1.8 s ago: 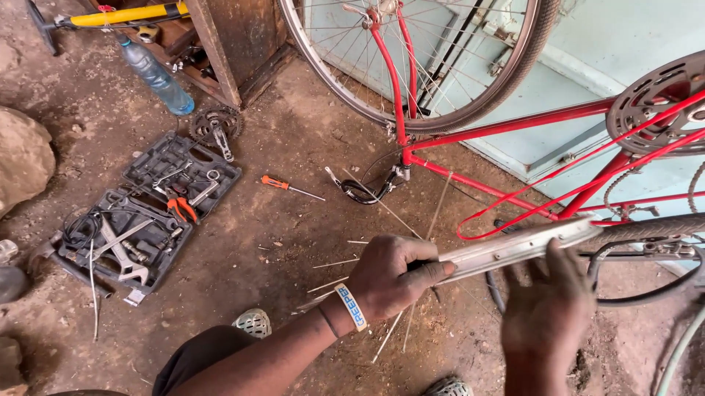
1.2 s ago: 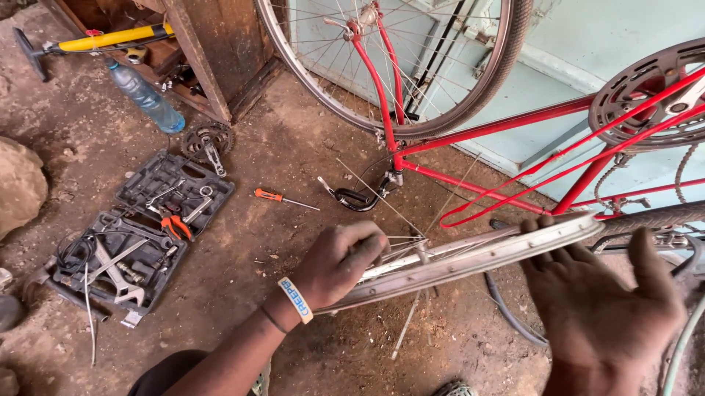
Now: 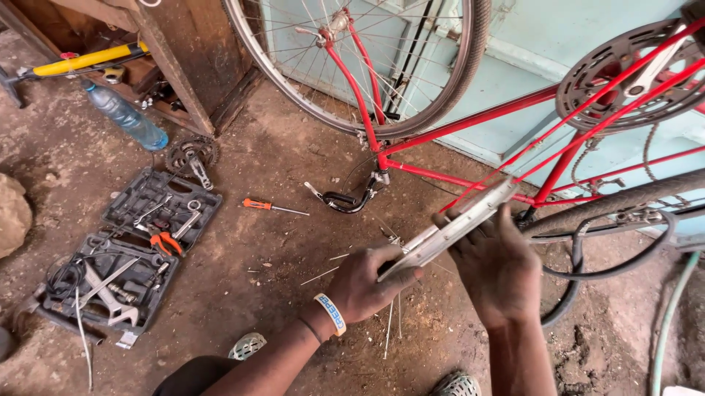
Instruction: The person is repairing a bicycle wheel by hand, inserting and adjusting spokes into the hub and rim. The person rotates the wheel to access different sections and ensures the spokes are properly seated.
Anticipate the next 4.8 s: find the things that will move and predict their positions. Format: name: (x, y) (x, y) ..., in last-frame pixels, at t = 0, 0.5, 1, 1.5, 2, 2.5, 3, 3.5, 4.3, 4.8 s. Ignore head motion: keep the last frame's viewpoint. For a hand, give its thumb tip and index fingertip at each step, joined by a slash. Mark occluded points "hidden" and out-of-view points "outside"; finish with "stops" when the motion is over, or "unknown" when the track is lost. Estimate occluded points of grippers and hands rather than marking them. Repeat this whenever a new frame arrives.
silver bicycle wheel without tire, with loose spokes: (410, 255) (399, 250) (348, 280) (350, 280) (381, 282) (423, 304) (404, 341) (399, 325) (387, 313) (373, 320)
left hand: (422, 273)/(404, 281) (386, 261)/(389, 256) (360, 238)/(375, 234) (350, 236)/(354, 231) (372, 223)/(359, 198) (400, 272)/(395, 244) (396, 300)/(415, 281) (384, 282)/(400, 272) (389, 289)/(402, 274) (381, 291)/(391, 277)
right hand: (508, 210)/(473, 195) (532, 242)/(463, 221) (464, 357)/(469, 306) (473, 316)/(517, 296) (455, 298)/(467, 311) (425, 360)/(445, 391) outside (416, 372)/(428, 347) (385, 318)/(397, 309) (373, 313)/(372, 318)

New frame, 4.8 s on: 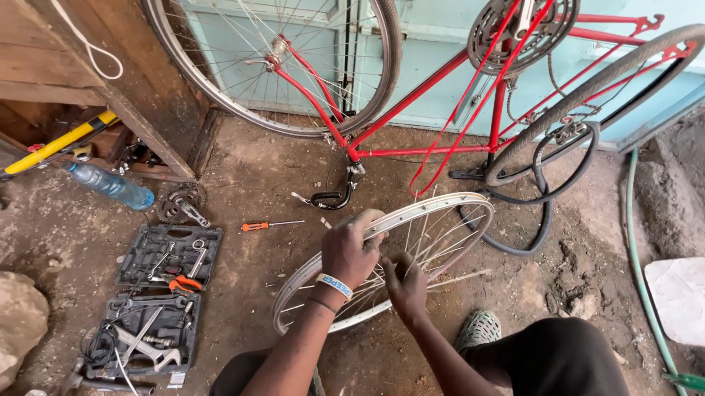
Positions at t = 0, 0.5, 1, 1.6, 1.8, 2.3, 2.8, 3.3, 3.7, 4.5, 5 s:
left hand: (381, 232)/(385, 219) (381, 234)/(382, 218) (376, 235)/(377, 221) (375, 234)/(380, 217) (370, 224)/(377, 210) (373, 214)/(381, 203) (376, 216)/(380, 203) (386, 225)/(391, 210) (382, 231)/(387, 214) (379, 236)/(381, 214) (378, 228)/(380, 212)
right hand: (383, 263)/(384, 268) (367, 332)/(363, 276) (356, 331)/(346, 299) (385, 260)/(396, 254) (379, 262)/(390, 262) (372, 255)/(370, 262) (372, 256)/(368, 257) (400, 242)/(394, 244) (364, 276)/(359, 282) (321, 357)/(326, 326) (361, 302)/(362, 298)

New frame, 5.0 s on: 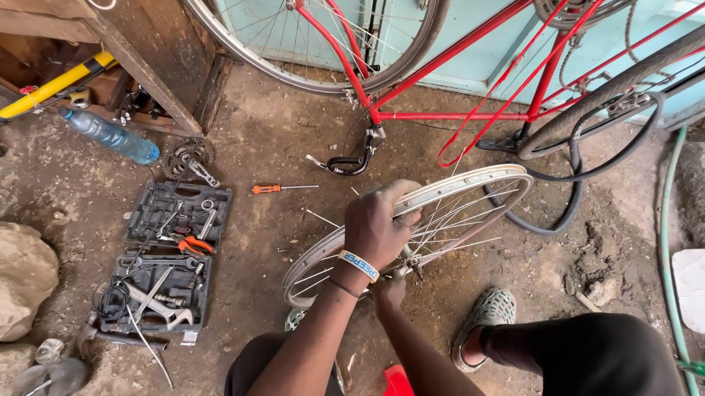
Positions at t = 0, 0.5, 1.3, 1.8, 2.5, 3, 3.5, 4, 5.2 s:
silver bicycle wheel without tire, with loose spokes: (404, 242) (406, 243) (400, 239) (409, 241) (394, 238) (397, 226) (389, 227) (381, 225) (384, 225)
left hand: (417, 211)/(420, 192) (418, 215)/(422, 194) (409, 208)/(411, 185) (423, 216)/(429, 195) (415, 211)/(423, 190) (413, 199)/(421, 179) (405, 201)/(414, 183) (395, 198)/(403, 182) (401, 199)/(403, 184)
right hand: (377, 277)/(378, 273) (390, 279)/(401, 273) (357, 284)/(360, 286) (391, 266)/(389, 277) (398, 256)/(393, 267) (393, 262)/(388, 269) (383, 281)/(380, 286) (412, 276)/(406, 284) (361, 275)/(363, 276)

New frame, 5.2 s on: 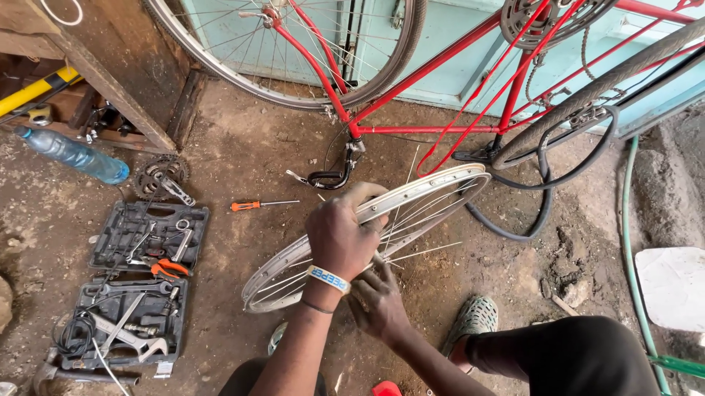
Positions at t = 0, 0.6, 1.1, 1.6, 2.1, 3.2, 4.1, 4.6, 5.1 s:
silver bicycle wheel without tire, with loose spokes: (369, 240) (366, 238) (368, 240) (370, 240) (370, 241) (383, 254) (377, 254) (391, 233) (384, 236)
left hand: (385, 215)/(387, 200) (379, 221)/(382, 198) (376, 219)/(381, 198) (381, 220)/(387, 200) (381, 222)/(386, 201) (391, 231)/(404, 218) (374, 217)/(382, 201) (311, 194)/(312, 180) (307, 199)/(318, 193)
right hand: (347, 292)/(349, 293) (369, 265)/(366, 248) (397, 234)/(393, 244) (387, 244)/(382, 244) (392, 265)/(389, 267) (418, 267)/(418, 272) (393, 301)/(395, 289) (435, 264)/(432, 267) (447, 255)/(449, 257)

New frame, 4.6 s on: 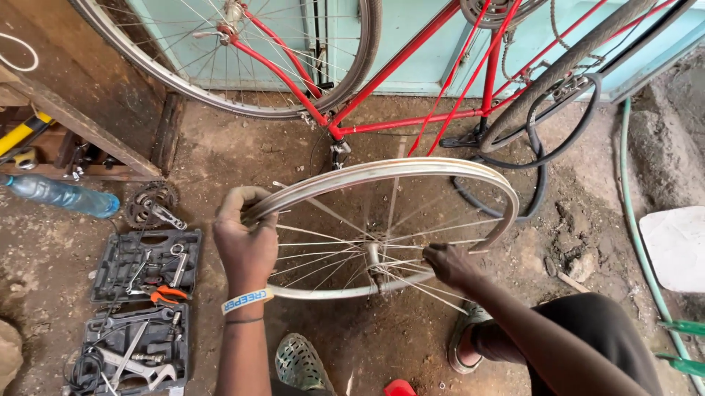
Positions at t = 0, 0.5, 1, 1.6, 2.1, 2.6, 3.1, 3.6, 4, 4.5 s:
silver bicycle wheel without tire, with loose spokes: (372, 236) (364, 240) (366, 235) (376, 209) (436, 196) (438, 203) (441, 197) (443, 191) (432, 196) (427, 198)
left hand: (276, 212)/(273, 198) (277, 215)/(288, 207) (278, 217)/(290, 207) (240, 219)/(241, 217) (297, 217)/(265, 222) (422, 214)/(422, 207) (383, 196)/(383, 201) (412, 198)/(408, 200) (402, 199)/(394, 200) (390, 195)/(396, 200)
right hand: (426, 259)/(425, 263) (434, 250)/(436, 252) (466, 224)/(470, 223) (436, 176)/(443, 179) (449, 177)/(454, 180) (452, 187)/(459, 185) (467, 164)/(467, 158) (458, 160)/(463, 153) (452, 165)/(457, 157) (453, 163)/(458, 159)

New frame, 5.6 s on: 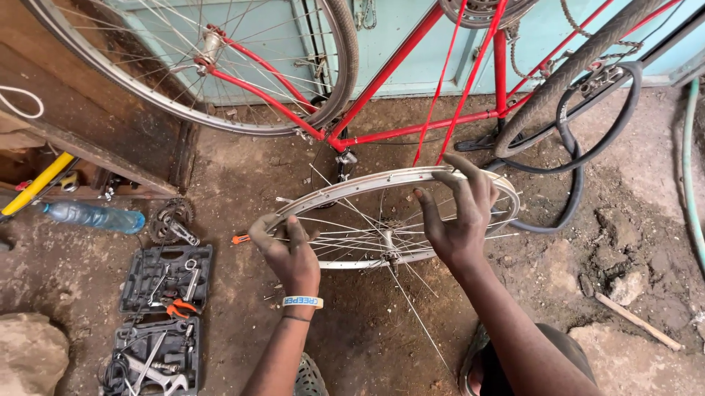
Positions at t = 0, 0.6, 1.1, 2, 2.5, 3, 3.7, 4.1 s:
silver bicycle wheel without tire, with loose spokes: (386, 225) (381, 216) (371, 216) (367, 218) (387, 226) (389, 229) (347, 241) (342, 232)
left hand: (291, 218)/(278, 217) (301, 219)/(305, 215) (290, 218)/(294, 214) (282, 226)/(283, 219) (295, 230)/(294, 229) (306, 232)/(293, 236) (340, 220)/(335, 231) (336, 230)/(321, 240)
right hand: (419, 187)/(434, 177) (380, 238)/(385, 229) (358, 231)/(361, 237) (411, 206)/(407, 209) (459, 229)/(464, 234) (448, 244)/(455, 240) (409, 262)/(426, 231) (360, 280)/(354, 256)

